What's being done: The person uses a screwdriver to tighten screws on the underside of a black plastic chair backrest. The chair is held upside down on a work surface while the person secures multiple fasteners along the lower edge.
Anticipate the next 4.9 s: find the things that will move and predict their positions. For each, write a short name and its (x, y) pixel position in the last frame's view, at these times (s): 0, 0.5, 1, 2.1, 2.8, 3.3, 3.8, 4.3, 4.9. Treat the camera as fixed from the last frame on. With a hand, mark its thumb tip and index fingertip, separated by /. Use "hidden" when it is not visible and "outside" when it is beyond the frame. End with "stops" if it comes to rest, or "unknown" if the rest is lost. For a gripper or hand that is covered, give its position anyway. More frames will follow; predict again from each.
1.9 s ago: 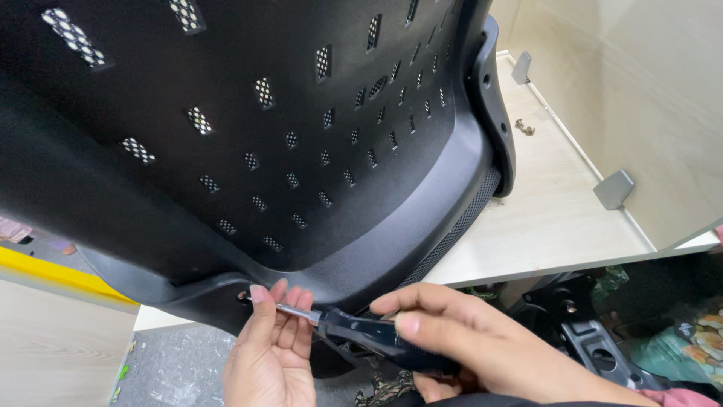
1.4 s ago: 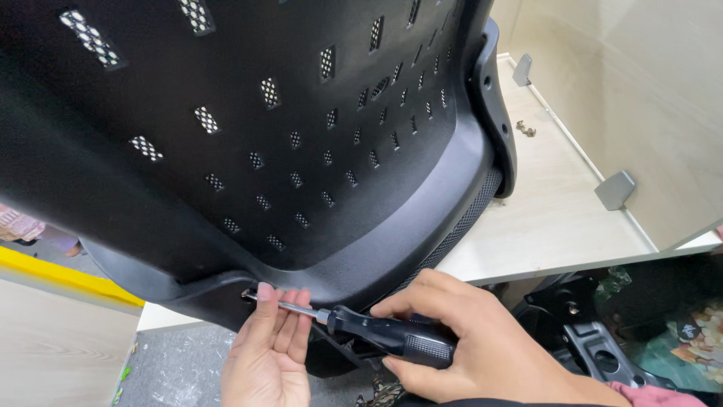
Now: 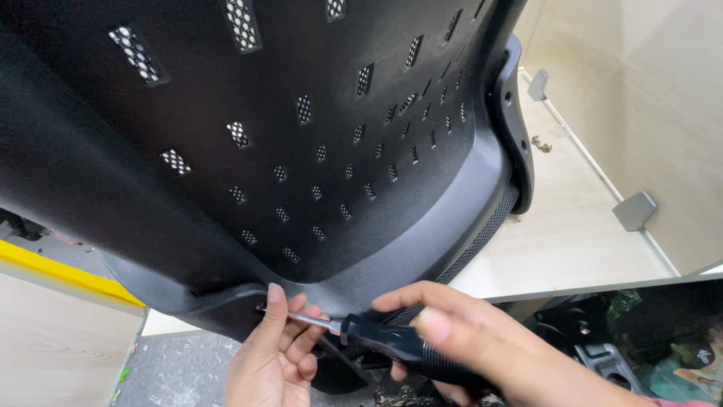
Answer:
black-handled screwdriver: (375, 336) (374, 340) (380, 339) (372, 336) (374, 352) (374, 358) (371, 365) (373, 369) (367, 355)
left hand: (274, 290)/(300, 304) (267, 297)/(298, 307) (268, 301)/(295, 295) (285, 299)/(310, 307) (285, 310)/(308, 310) (280, 309)/(299, 321) (281, 306)/(294, 326) (276, 313)/(299, 312) (284, 313)/(301, 312)
right hand: (426, 318)/(394, 316) (407, 368)/(373, 318) (420, 325)/(385, 366) (417, 398)/(394, 340) outside/(390, 346) outside/(388, 346) (415, 359)/(380, 351) (423, 358)/(381, 362) (406, 383)/(386, 352)

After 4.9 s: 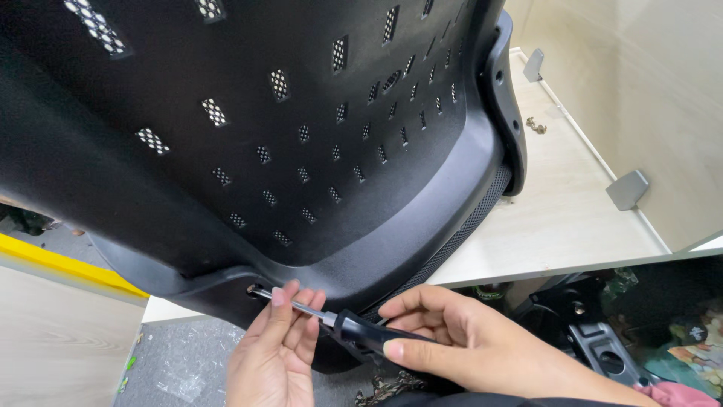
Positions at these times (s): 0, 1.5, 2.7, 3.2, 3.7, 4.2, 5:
black-handled screwdriver: (359, 332) (361, 347) (358, 332) (362, 315) (361, 331) (365, 328) (365, 313)
left hand: (278, 294)/(296, 293) (271, 297)/(292, 286) (267, 291)/(293, 284) (260, 283)/(289, 283) (263, 288)/(287, 279) (277, 289)/(301, 294) (287, 270)/(309, 291)
right hand: (394, 356)/(377, 328) (400, 358)/(375, 370) (380, 372)/(374, 328) (407, 351)/(391, 315) (408, 327)/(384, 341) (395, 362)/(380, 338) (403, 341)/(385, 309)

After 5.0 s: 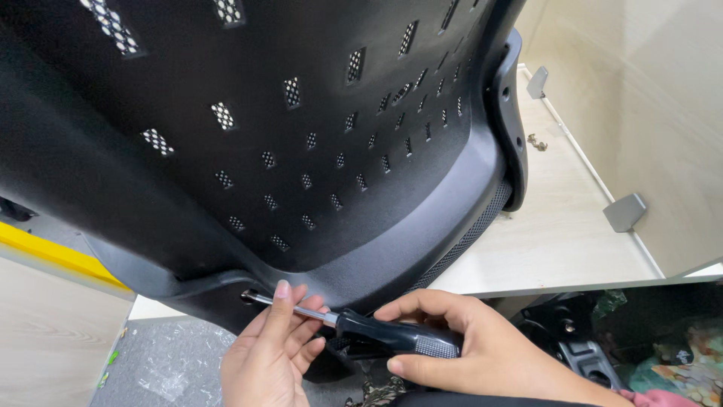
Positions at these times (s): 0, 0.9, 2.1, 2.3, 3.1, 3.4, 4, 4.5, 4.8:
black-handled screwdriver: (359, 328) (358, 343) (348, 358) (350, 362) (362, 284) (366, 305) (363, 324) (368, 340) (366, 343)
left hand: (281, 279)/(302, 301) (266, 287)/(308, 290) (260, 293)/(309, 314) (265, 297)/(312, 320) (309, 265)/(328, 298) (298, 274)/(316, 311) (302, 291)/(311, 317) (310, 298)/(316, 326) (304, 301)/(312, 328)
right hand: (397, 361)/(380, 325) (385, 371)/(371, 354) (399, 383)/(363, 376) outside/(371, 369) (400, 305)/(386, 268) (419, 268)/(389, 299) (402, 366)/(409, 330) (406, 387)/(412, 349) (402, 382)/(409, 352)

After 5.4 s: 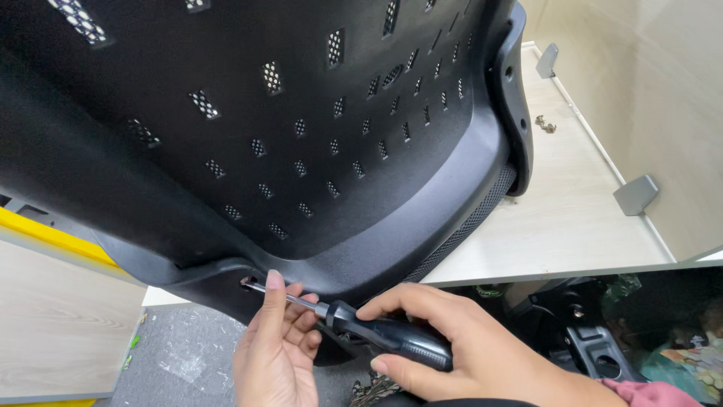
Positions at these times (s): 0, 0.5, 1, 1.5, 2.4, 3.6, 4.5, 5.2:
black-handled screwdriver: (355, 323) (356, 320) (355, 312) (352, 339) (358, 337) (351, 333) (343, 340) (351, 328)
right hand: (379, 362)/(364, 316) (401, 308)/(368, 307) (392, 352)/(383, 304) (395, 345)/(372, 357) (396, 350)/(377, 358) (387, 336)/(367, 332) (367, 382)/(364, 346) (393, 396)/(357, 306)

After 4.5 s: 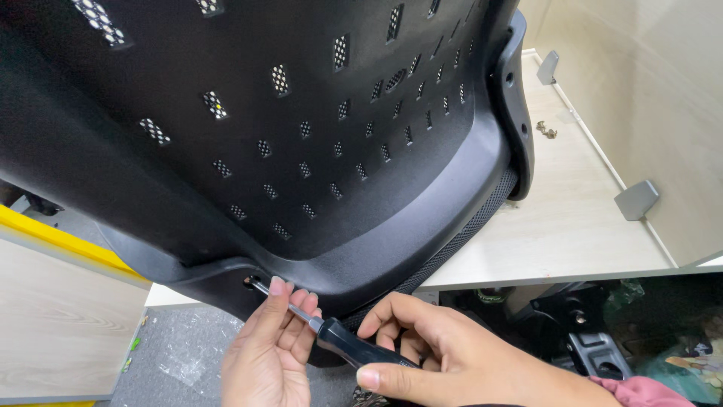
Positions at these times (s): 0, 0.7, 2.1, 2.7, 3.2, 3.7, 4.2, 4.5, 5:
black-handled screwdriver: (343, 341) (352, 330) (343, 345) (342, 346) (348, 335) (352, 335) (347, 331) (351, 323) (358, 290)
left hand: (273, 284)/(290, 293) (276, 283)/(291, 290) (259, 286)/(281, 281) (259, 275)/(276, 285) (267, 274)/(281, 290) (258, 285)/(289, 278) (269, 274)/(289, 294) (230, 291)/(252, 313) (263, 283)/(204, 304)
right hand: (367, 383)/(364, 348) (393, 397)/(358, 307) (372, 323)/(337, 340) (358, 392)/(354, 344) (378, 332)/(344, 357) (384, 318)/(352, 331) (371, 345)/(349, 319) (385, 356)/(358, 320) (371, 332)/(372, 335)

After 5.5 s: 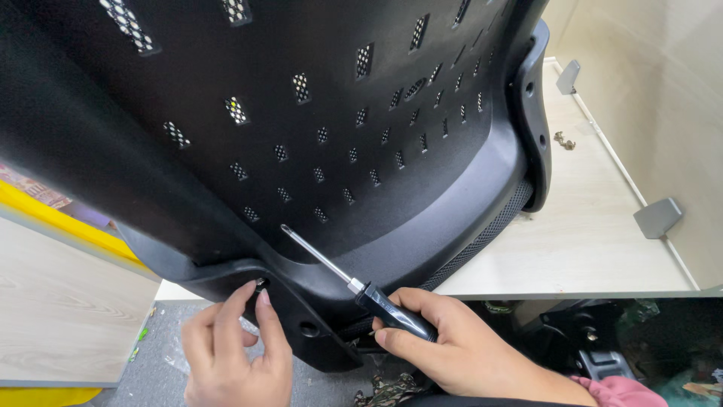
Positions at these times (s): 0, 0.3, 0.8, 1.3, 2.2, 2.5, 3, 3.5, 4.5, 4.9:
black-handled screwdriver: (368, 296) (367, 299) (358, 309) (358, 312) (361, 327) (366, 333) (361, 354) (351, 344) (351, 337) (358, 337)
left hand: (263, 302)/(248, 293) (264, 311)/(257, 286) (270, 320)/(263, 292) (276, 324)/(263, 290) (273, 320)/(262, 290) (273, 319)/(264, 285) (267, 305)/(260, 305) (269, 294)/(272, 299) (283, 287)/(288, 298) (273, 291)/(287, 290)
right hand: (382, 338)/(379, 337) (380, 341)/(377, 342) (371, 348)/(371, 351) (372, 352)/(370, 351) (373, 365)/(373, 362) (385, 374)/(383, 367) (385, 371)/(381, 370) (375, 370)/(373, 365) (370, 368)/(376, 362) (397, 331)/(368, 350)

